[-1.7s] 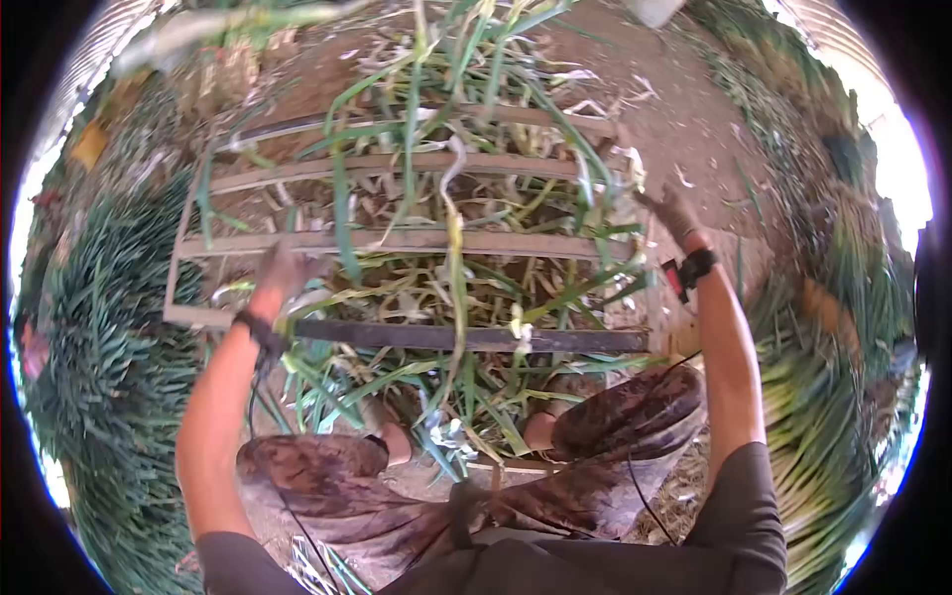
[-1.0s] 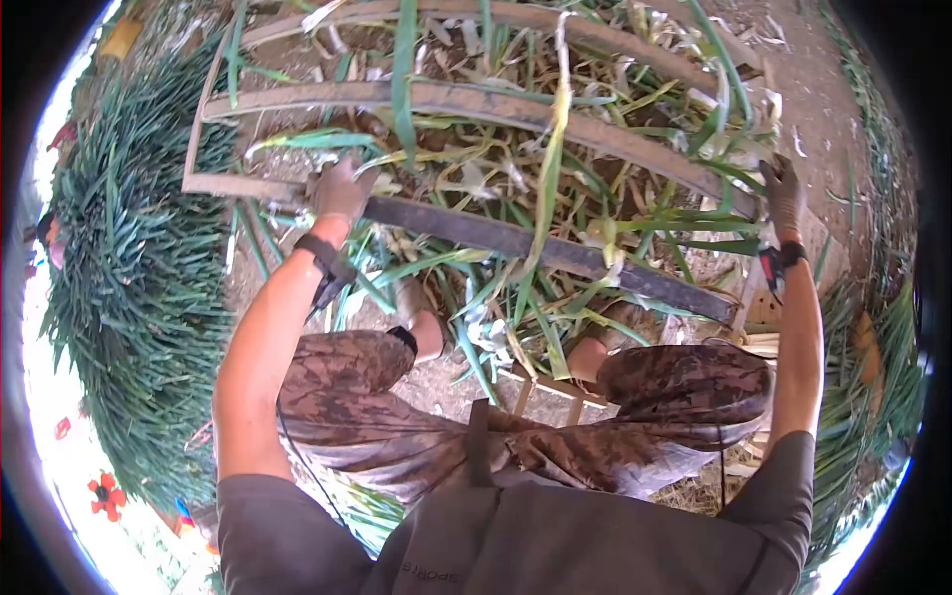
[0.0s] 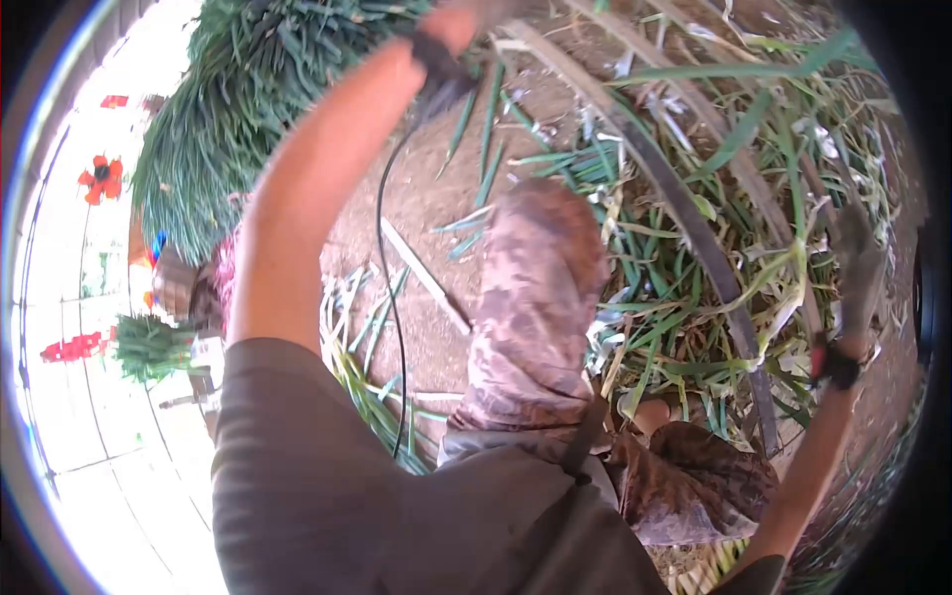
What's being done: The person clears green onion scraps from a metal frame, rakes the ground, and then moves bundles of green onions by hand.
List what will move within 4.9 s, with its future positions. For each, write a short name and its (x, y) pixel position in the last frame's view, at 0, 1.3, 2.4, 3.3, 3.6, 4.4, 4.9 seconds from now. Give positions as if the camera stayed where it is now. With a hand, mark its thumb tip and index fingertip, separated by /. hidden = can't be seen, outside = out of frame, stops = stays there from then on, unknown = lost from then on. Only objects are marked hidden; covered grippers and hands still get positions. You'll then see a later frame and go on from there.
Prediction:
slatted metal frame: (729, 164) (716, 114) (724, 148) (717, 131) (723, 145) (726, 173) (735, 186)
long knife: (428, 280) (418, 257) hidden (441, 228) (462, 232) stops
pile of green onion scraps: (699, 253) (699, 253) (759, 259) (766, 228) stops
long yellow-green onion scrap: (781, 260) (781, 260) (781, 260) (781, 260) (781, 260) (781, 260) (799, 225)
left hand: outside (464, 294)/(463, 295) (742, 177)/(743, 170) (458, 290)/(449, 290) (512, 146)/(494, 120) (583, 119)/(562, 92) (813, 189)/(796, 178)
right hand: (847, 217)/(848, 206) (723, 261)/(726, 264) (719, 254)/(722, 254) (722, 255)/(725, 260) (721, 256)/(728, 259) (723, 258)/(730, 265) (727, 263)/(734, 271)

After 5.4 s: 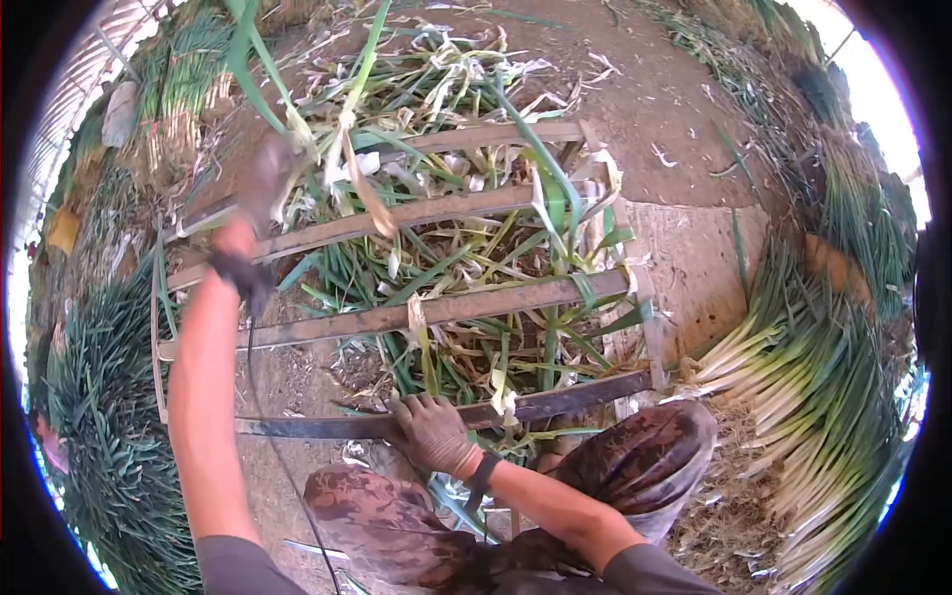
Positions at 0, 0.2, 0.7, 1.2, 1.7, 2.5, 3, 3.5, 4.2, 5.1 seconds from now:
slatted metal frame: (409, 283) (407, 282) (372, 279) (339, 289) (311, 286) (329, 285) (386, 333) (380, 333) (371, 333) (394, 313)
pile of green onion scraps: (461, 253) (461, 253) (461, 253) (461, 253) (461, 253) (461, 253) (461, 253) (468, 279) (478, 320) (463, 285)
long yellow-green onion scrap: (357, 82) (386, 84) hidden hidden hidden hidden hidden hidden hidden hidden
green onion leaves with white skin: (553, 171) (553, 171) (531, 149) (448, 116) hidden hidden hidden hidden hidden hidden
left hand: (307, 177)/(305, 156) (323, 298)/(309, 299) (314, 294)/(309, 304) (312, 295)/(306, 311) (310, 295)/(305, 311) (314, 295)/(309, 307) (307, 291)/(318, 300) unknown
right hand: (394, 431)/(403, 404) (472, 330)/(508, 280) (533, 191)/(566, 176) (427, 69)/(438, 66) (298, 200)/(324, 145) (374, 231)/(374, 230) (494, 533)/(489, 522) unknown

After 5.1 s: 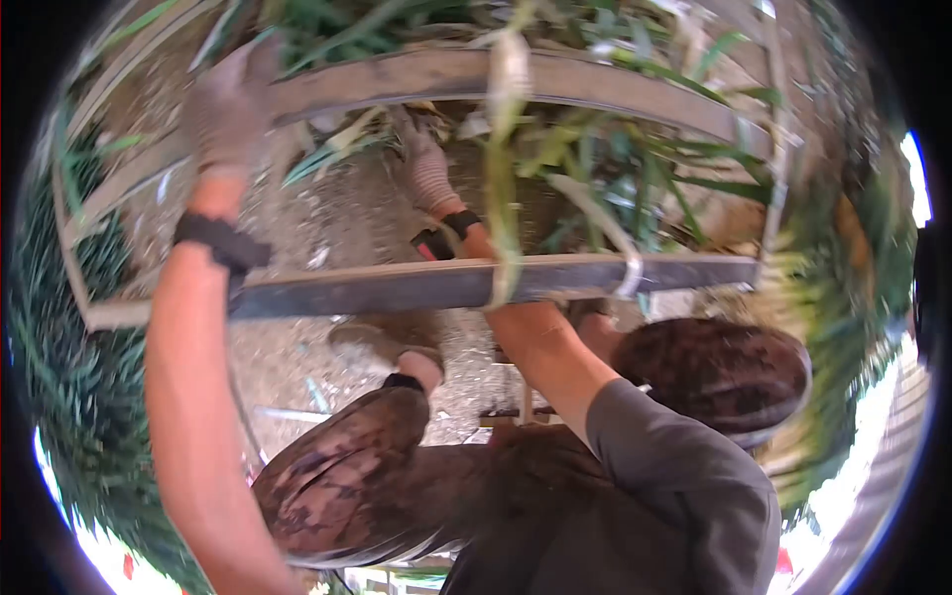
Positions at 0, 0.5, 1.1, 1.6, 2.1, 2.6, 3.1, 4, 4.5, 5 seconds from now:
slatted metal frame: (431, 74) (465, 53) (515, 49) (504, 40) (513, 43) (515, 36) (526, 47) (518, 47) (465, 45) (431, 44)
pile of green onion scraps: (521, 59) (526, 40) (526, 40) (531, 27) (507, 24) (524, 12) (528, 22) (553, 20) (494, 34) (484, 28)
left hand: (279, 42)/(275, 43) (273, 36)/(254, 66) (267, 41)/(253, 61) (261, 45)/(249, 58) (259, 48)/(249, 64) (262, 44)/(250, 62) (257, 52)/(250, 79) (258, 48)/(253, 79) (266, 45)/(250, 74) (269, 45)/(255, 62)
right hand: (386, 162)/(391, 128) (568, 243)/(570, 234) (612, 215)/(618, 218) (686, 142)/(719, 156) (566, 147)/(575, 135) (671, 130)/(683, 127) (599, 92)/(614, 80) (735, 159)/(735, 167) (586, 178)/(588, 177) (542, 193)/(535, 178)

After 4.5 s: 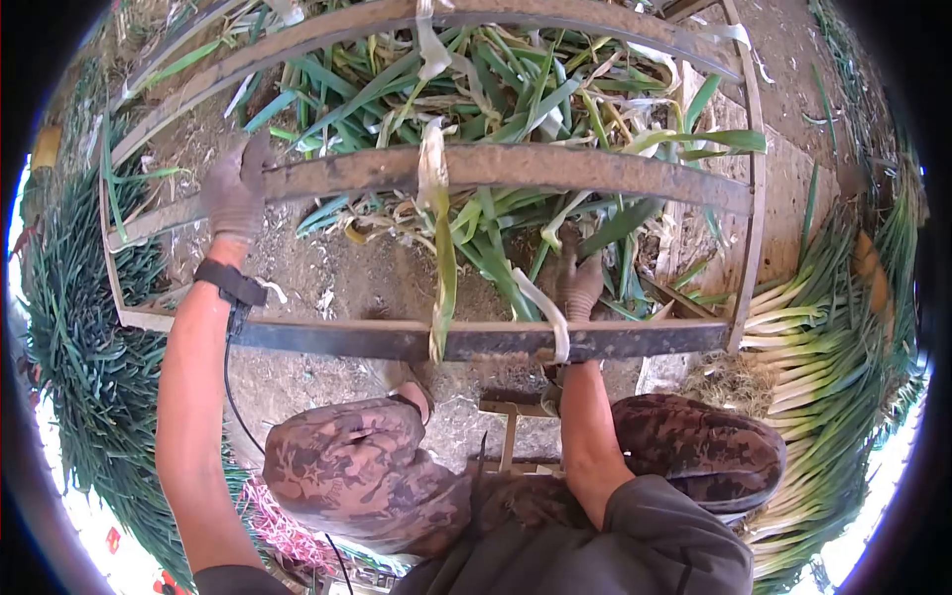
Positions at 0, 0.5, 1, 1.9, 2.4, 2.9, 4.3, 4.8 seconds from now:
slatted metal frame: (431, 126) (404, 130) (392, 126) (361, 127) (362, 115) (362, 113) (306, 162) (296, 144)
pile of green onion scraps: (476, 104) (461, 104) (465, 101) (447, 87) (458, 75) (464, 27) stops
left hand: (264, 136)/(258, 152) (266, 138)/(260, 145) (265, 139)/(260, 145) (261, 136)/(258, 152) (260, 136)/(256, 152) (262, 136)/(256, 152) (309, 313)/(278, 282) (292, 332)/(280, 312)
right hand: (560, 243)/(565, 241) (500, 261)/(501, 246) (476, 250)/(472, 243) (504, 211)/(508, 199) (583, 198)/(620, 208) (526, 281)/(536, 262) (756, 387)/(756, 363) (746, 301)/(747, 278)

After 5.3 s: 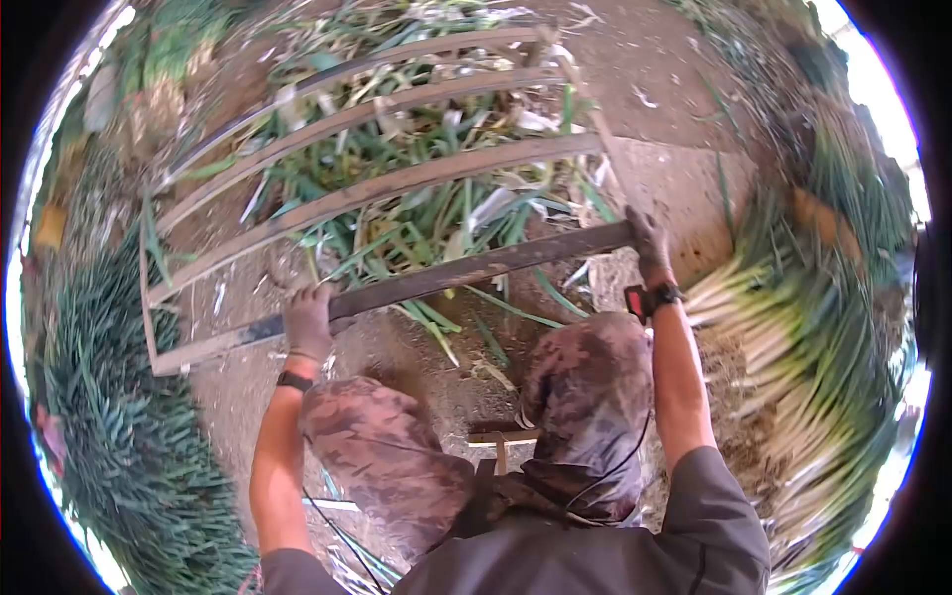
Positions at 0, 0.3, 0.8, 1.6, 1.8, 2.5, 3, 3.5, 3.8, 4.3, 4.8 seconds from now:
slatted metal frame: (379, 164) (395, 160) (399, 155) (414, 178) (418, 179) (339, 187) stops
left hand: (358, 317)/(333, 291) (357, 319)/(331, 286) (315, 288)/(309, 296) (319, 286)/(314, 300) (315, 293)/(307, 303) (230, 465)/(230, 487) (167, 428)/(166, 437) (152, 76)/(140, 118) (210, 540)/(209, 529) (716, 248)/(634, 264) outside
right hand: (631, 210)/(628, 210) (630, 209)/(627, 215) (622, 210)/(633, 221) (623, 210)/(632, 216) (619, 210)/(638, 211) (816, 396)/(784, 406) outside unknown

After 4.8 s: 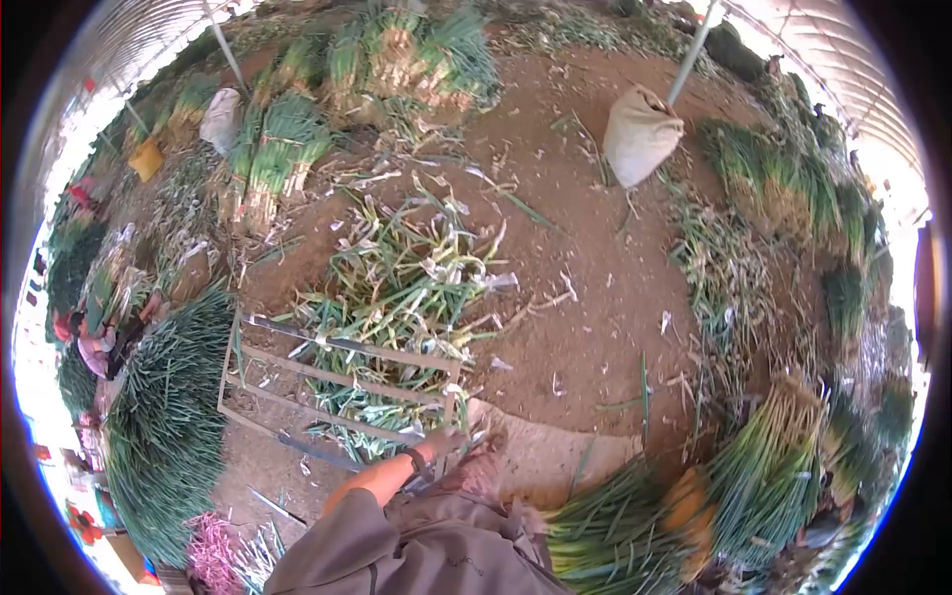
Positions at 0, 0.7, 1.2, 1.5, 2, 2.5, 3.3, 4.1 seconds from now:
left hand: (463, 438)/(455, 437) (437, 422)/(443, 426) (440, 260)/(439, 265) (383, 138)/(388, 143) (408, 212)/(412, 213) (311, 172)/(314, 174) (285, 164)/(287, 169) (266, 141)/(271, 144)
right hand: (552, 541)/(549, 542) (619, 315)/(620, 320) (582, 175)/(582, 178) (526, 170)/(527, 174) (451, 99)/(453, 102) (377, 94)/(379, 96) (246, 159)/(251, 160) (243, 164)/(246, 168)

